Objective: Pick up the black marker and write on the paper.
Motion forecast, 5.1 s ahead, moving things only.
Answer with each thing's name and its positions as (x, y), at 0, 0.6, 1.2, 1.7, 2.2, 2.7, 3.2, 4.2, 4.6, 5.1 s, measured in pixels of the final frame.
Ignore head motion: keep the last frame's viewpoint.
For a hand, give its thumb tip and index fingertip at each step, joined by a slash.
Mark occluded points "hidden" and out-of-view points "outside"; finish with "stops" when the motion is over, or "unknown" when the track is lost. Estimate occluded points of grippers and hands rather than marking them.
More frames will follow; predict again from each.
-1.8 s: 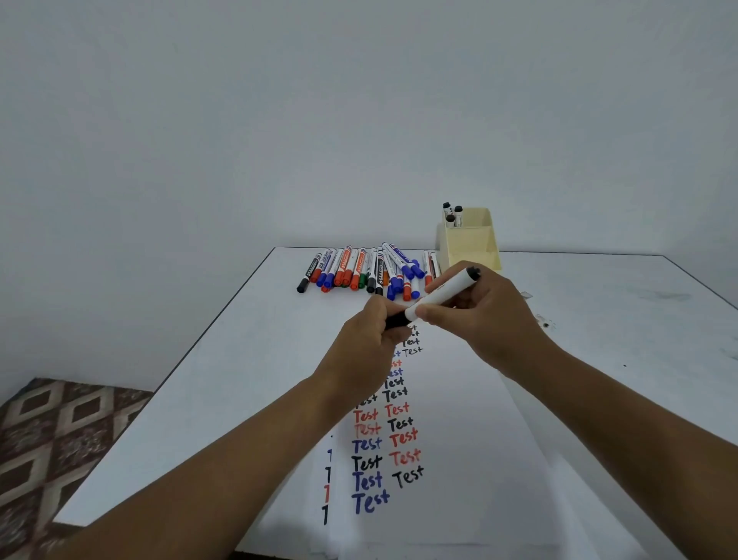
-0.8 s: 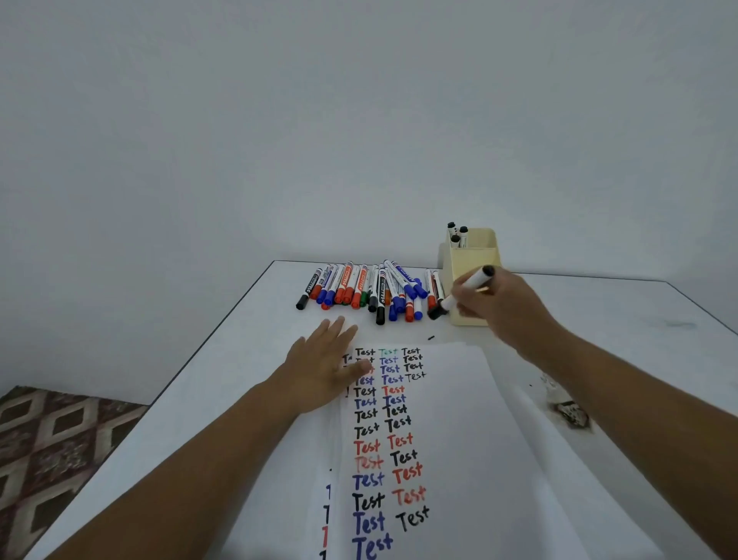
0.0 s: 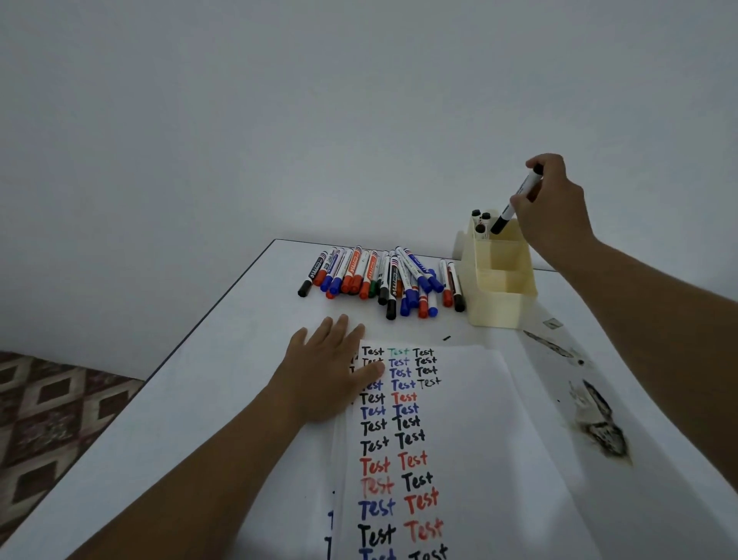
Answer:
black marker with plain white barrel: (517, 200) (488, 235) stops
black marker with printed label: (312, 275) (312, 275) (312, 275) (319, 271) (303, 281) (348, 261) (457, 340) (484, 374) (532, 358) (483, 342)
black marker cap: (304, 290) (304, 290) (304, 290) (309, 288) (335, 306) (367, 327) (405, 353) (424, 378) (398, 352) (396, 354)
left hand: (378, 364)/(360, 322) (379, 363)/(360, 321) (380, 363)/(361, 322) (321, 292)/(310, 299) (286, 293)/(280, 290) (328, 302)/(338, 303) (432, 345)/(435, 359) (463, 380)/(466, 370) (425, 357)/(415, 312) (387, 362)/(402, 336)
right hand: (522, 196)/(531, 167) (496, 236)/(501, 214) (437, 406)/(442, 346) (445, 413)/(444, 351) (442, 413)/(445, 352) (442, 413)/(444, 351) (448, 399)/(473, 337) (501, 379)/(504, 367) (551, 359)/(544, 345) (466, 348)/(458, 328)

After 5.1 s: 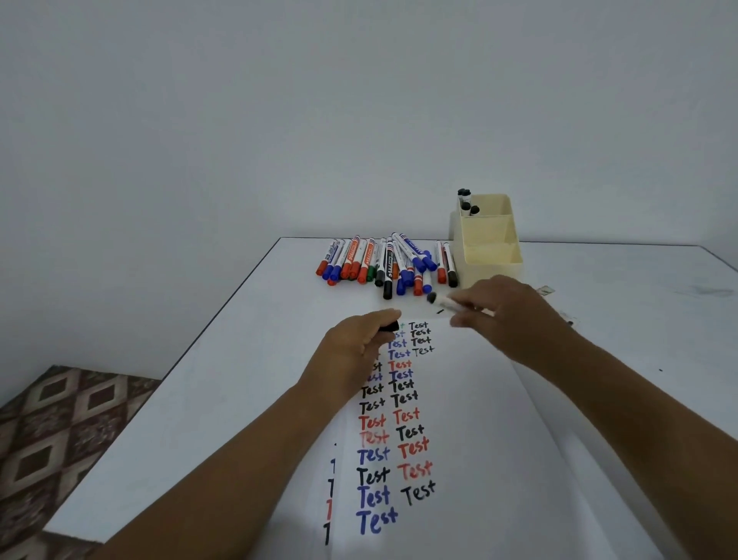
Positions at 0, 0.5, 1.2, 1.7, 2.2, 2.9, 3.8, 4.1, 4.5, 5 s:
black marker with printed label: (467, 308) (437, 320) (430, 325) (426, 320) (467, 285) (475, 332) (472, 335) (473, 336) (476, 335) (479, 334)
black marker cap: (390, 327) (390, 324) (382, 331) (379, 325) (499, 277) (527, 310) (522, 314) (521, 314) (525, 311) (527, 310)
left hand: (380, 334)/(393, 310) (384, 332)/(391, 304) (378, 333)/(385, 316) (377, 324)/(381, 307) (401, 337)/(375, 299) (393, 341)/(391, 312) stops
right hand: (450, 314)/(443, 297) (429, 329)/(418, 317) (416, 329)/(400, 317) (409, 320)/(396, 309) (434, 283)/(467, 279) (436, 342)/(443, 339) (436, 343)/(444, 342) (435, 348)/(445, 348) (439, 345)/(450, 348) (442, 342)/(454, 345)

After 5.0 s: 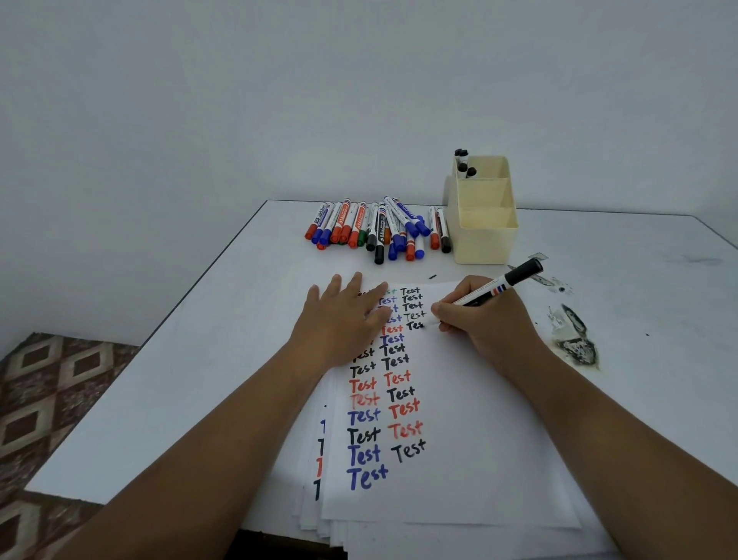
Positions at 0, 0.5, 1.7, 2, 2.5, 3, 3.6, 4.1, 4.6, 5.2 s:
black marker with printed label: (473, 297) (476, 296) (414, 305) (422, 303) (432, 270) (437, 245) (423, 260) (418, 267) (476, 198) (491, 116)
black marker cap: (524, 271) (526, 271) hidden hidden (370, 288) (377, 287) (377, 291) (370, 292) (447, 227) (474, 147)
left hand: (383, 307)/(382, 278) (383, 307)/(382, 278) (389, 303)/(388, 284) (397, 305)/(397, 295) (387, 293)/(371, 244) (377, 289)/(377, 274) (380, 293)/(382, 284) (371, 293)/(376, 288) (394, 297)/(348, 252) (387, 296)/(348, 259)
right hand: (435, 306)/(447, 309) (439, 304)/(449, 307) (418, 313)/(390, 290) (436, 302)/(415, 303) (440, 278)/(413, 250) (422, 257)/(435, 239) (406, 274)/(421, 254) (396, 282)/(410, 264) (467, 202)/(474, 184) (503, 115)/(505, 82)

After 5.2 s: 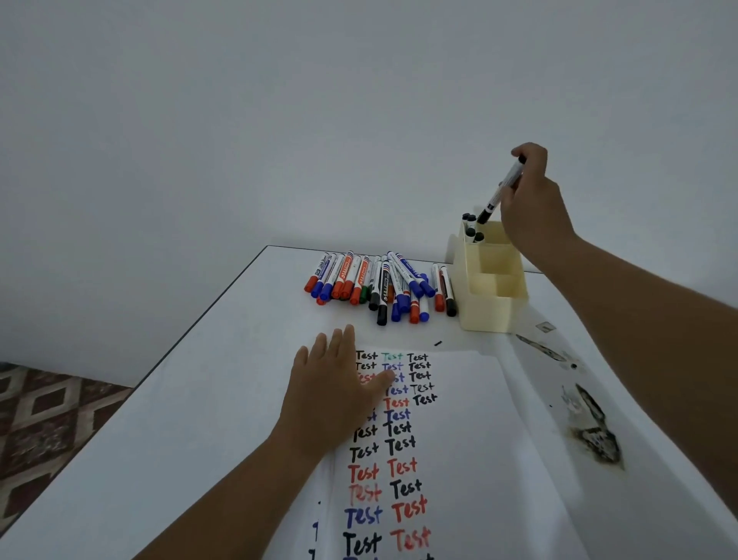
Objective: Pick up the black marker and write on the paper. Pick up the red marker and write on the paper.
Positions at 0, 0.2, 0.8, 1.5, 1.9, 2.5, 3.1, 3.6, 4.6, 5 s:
black marker with printed label: (503, 188) (492, 208) (478, 223) stops
red whiteboard marker: (317, 274) (317, 274) (317, 274) (317, 274) (317, 274) (301, 279) (285, 288) (391, 316) (415, 344) (417, 338)
red marker cap: (310, 284) (310, 284) (310, 284) (310, 284) (310, 284) (287, 293) (262, 302) hidden hidden hidden
left hand: (391, 367)/(349, 321) (389, 365)/(347, 319) (393, 364)/(349, 319) (354, 328)/(336, 315) (325, 301)/(313, 269) (289, 291)/(281, 293) (262, 304)/(270, 309) (371, 324)/(372, 337) (406, 357)/(416, 362) (405, 355)/(413, 346)
right hand: (515, 188)/(518, 158) (496, 210)/(492, 186) (466, 254)/(456, 217) (419, 395)/(429, 346) (418, 394)/(428, 344) (417, 394)/(428, 344) (418, 394)/(429, 346) (414, 403)/(428, 347) (428, 342)/(421, 340) (427, 328)/(414, 326)

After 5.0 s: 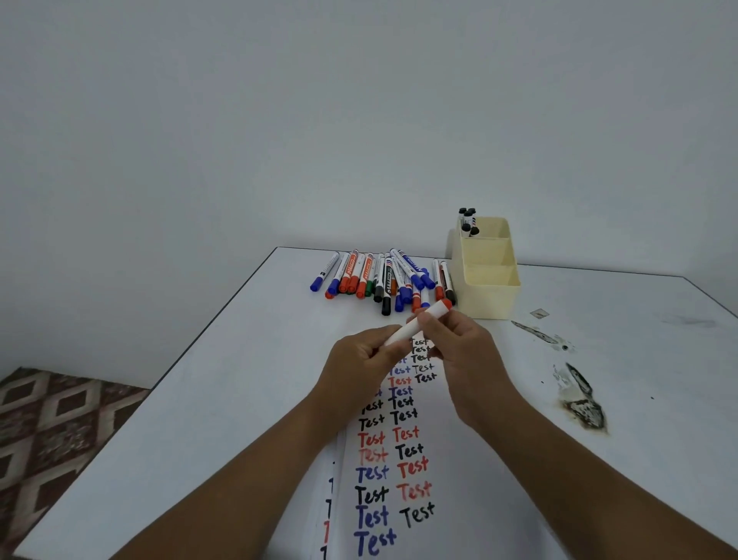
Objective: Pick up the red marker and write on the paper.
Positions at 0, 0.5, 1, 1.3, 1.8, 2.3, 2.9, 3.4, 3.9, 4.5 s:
red whiteboard marker: (417, 323) (440, 287) (439, 329) (438, 333) (436, 334) (501, 308) (474, 355) (466, 362) (468, 359) (476, 349)
red marker cap: hidden (376, 335) (393, 338) (397, 342) (392, 342) (544, 287) (512, 341) (501, 337) (502, 338) (514, 335)
left hand: (407, 336)/(413, 328) (385, 339)/(387, 323) (396, 343)/(399, 329) (394, 345)/(398, 327) (392, 341)/(397, 325) (396, 342)/(378, 307) (403, 368)/(379, 328) stops
right hand: (426, 311)/(414, 311) (434, 295)/(432, 294) (437, 339)/(439, 330) (441, 349)/(435, 332) (433, 348)/(427, 334) (480, 290)/(484, 295) (432, 368)/(441, 357) (428, 371)/(437, 368) (431, 366)/(439, 363) (437, 357)/(442, 351)

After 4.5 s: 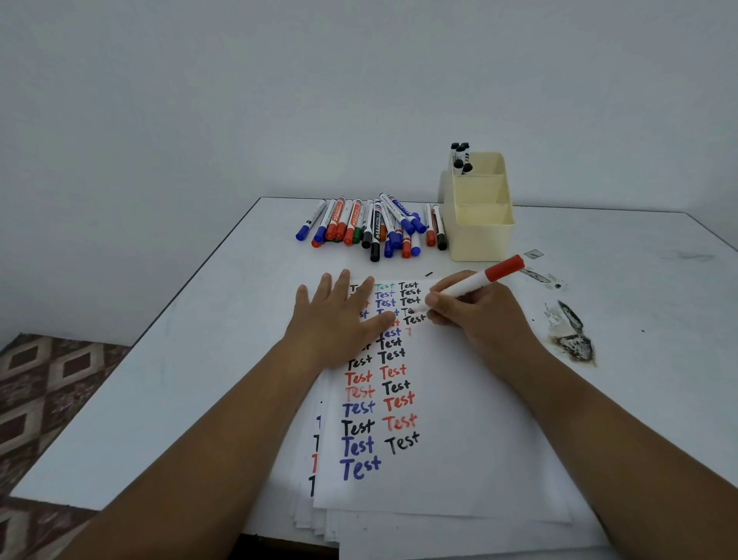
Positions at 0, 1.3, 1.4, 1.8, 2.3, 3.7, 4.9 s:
red whiteboard marker: (465, 286) (452, 296) (455, 293) (460, 292) (463, 291) (428, 322) (427, 258)
red marker cap: (504, 269) (484, 265) (486, 263) (490, 261) (494, 258) hidden (376, 291)
left hand: (391, 315)/(369, 275) (392, 314)/(368, 275) (392, 314)/(368, 275) (391, 315)/(369, 275) (392, 315)/(368, 275) (394, 315)/(402, 297) (376, 296)/(376, 253)
right hand: (425, 296)/(430, 291) (417, 309)/(435, 314) (422, 307)/(438, 310) (426, 309)/(441, 310) (431, 307)/(447, 304) (424, 331)/(401, 308) (405, 265)/(417, 250)

